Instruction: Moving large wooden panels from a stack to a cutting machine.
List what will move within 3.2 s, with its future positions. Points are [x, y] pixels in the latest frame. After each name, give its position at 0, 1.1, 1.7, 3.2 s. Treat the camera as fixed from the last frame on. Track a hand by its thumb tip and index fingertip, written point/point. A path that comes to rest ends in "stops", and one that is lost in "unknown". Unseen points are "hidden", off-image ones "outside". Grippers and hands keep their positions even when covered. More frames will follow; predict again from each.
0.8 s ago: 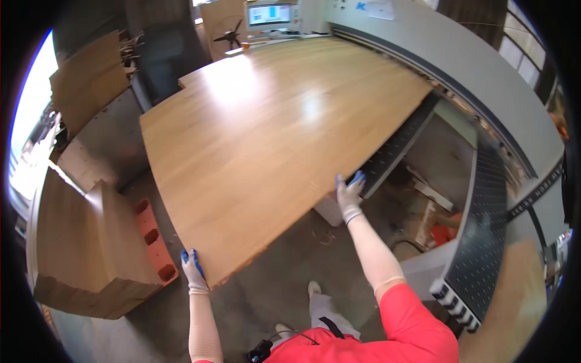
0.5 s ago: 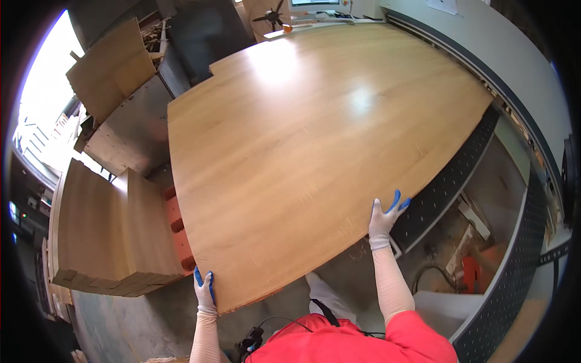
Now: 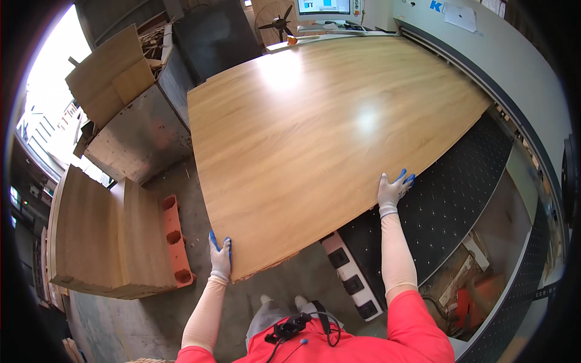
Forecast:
large light-brown wooden panel: [313, 141] [311, 124] hidden hidden
left hand: [226, 240]/[212, 230] [238, 290]/[238, 289] outside outside
right hand: [383, 175]/[406, 170] [378, 215]/[390, 207] [230, 314]/[234, 308] [97, 307]/[98, 307]

